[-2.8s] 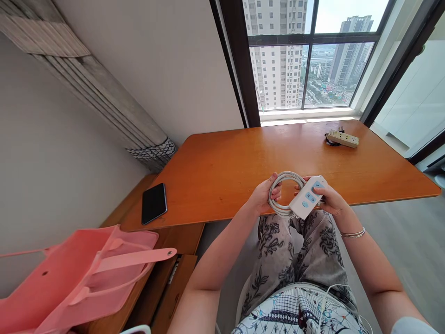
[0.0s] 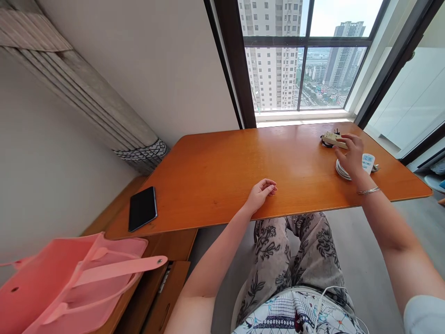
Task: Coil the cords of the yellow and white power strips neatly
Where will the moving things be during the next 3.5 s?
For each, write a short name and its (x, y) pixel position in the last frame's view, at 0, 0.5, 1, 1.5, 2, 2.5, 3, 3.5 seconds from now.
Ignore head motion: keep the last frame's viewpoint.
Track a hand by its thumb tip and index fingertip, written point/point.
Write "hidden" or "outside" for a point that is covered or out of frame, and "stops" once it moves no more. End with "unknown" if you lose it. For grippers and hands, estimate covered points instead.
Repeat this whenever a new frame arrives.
left hand: (275, 186)/(274, 186) (275, 185)/(274, 184) (256, 166)/(256, 161) (255, 167)/(256, 163) (257, 168)/(258, 165) stops
right hand: (334, 146)/(335, 141) (285, 162)/(283, 162) (284, 169)/(284, 173) (285, 171)/(285, 175) stops

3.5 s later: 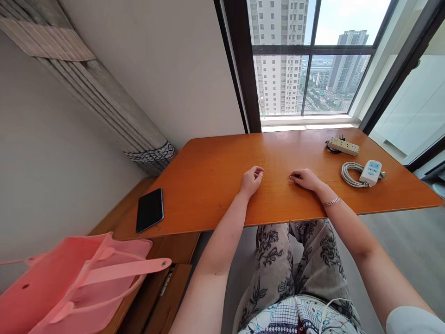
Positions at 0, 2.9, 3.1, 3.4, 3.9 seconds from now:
white power strip with white cord: (371, 173) (366, 170) (357, 167) (342, 156) (301, 147)
right hand: (290, 178)/(288, 181) (354, 181)/(369, 175) (349, 180)/(362, 168) (336, 173)/(346, 154) (295, 164)/(303, 146)

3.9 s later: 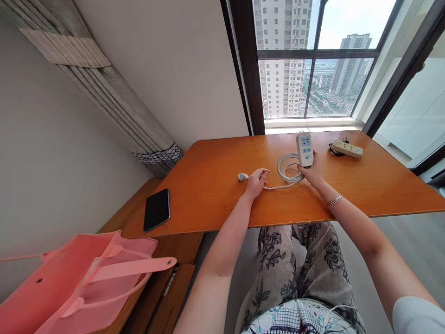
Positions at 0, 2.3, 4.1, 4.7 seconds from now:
white power strip with white cord: (305, 149) (428, 146) (403, 170) (400, 171)
left hand: (268, 172)/(270, 174) (221, 156)/(215, 145) (228, 169)/(218, 164) (230, 166)/(231, 168)
right hand: (298, 166)/(307, 149) (403, 156)/(409, 162) (382, 169)/(401, 172) (380, 168)/(407, 166)

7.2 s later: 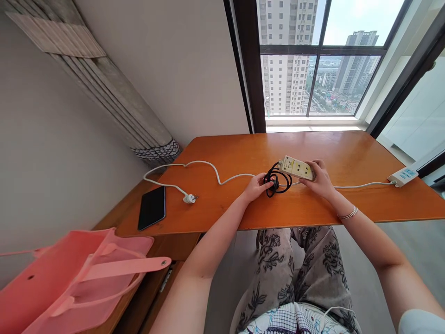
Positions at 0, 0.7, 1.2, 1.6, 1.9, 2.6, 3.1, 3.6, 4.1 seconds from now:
yellow power strip with black cord: (298, 168) (300, 173) (301, 172) (300, 173) (300, 174) (352, 165) (415, 181) (419, 191) (432, 187)
left hand: (274, 183)/(272, 179) (269, 177)/(267, 177) (268, 186)/(267, 177) (271, 192)/(273, 182) (274, 188)/(273, 180) (145, 154)/(170, 153) (132, 163)/(155, 166) (178, 159)/(184, 170) (196, 165)/(190, 167)
right hand: (300, 179)/(302, 163) (307, 182)/(304, 169) (307, 181)/(306, 168) (308, 182)/(305, 169) (308, 182)/(305, 169) (354, 174)/(361, 160) (425, 186)/(423, 174) (431, 191)/(420, 186) (374, 168)/(375, 160)

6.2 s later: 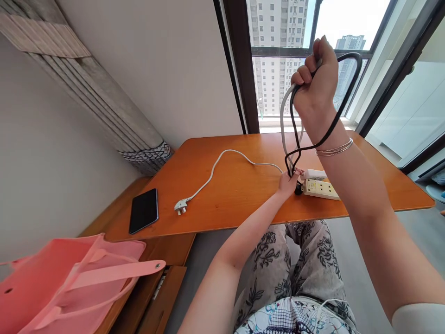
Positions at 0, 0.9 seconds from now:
white power strip with white cord: (314, 173) (267, 187)
yellow power strip with black cord: (322, 189) (247, 208)
left hand: (301, 168)/(301, 173) (255, 156)/(254, 165)

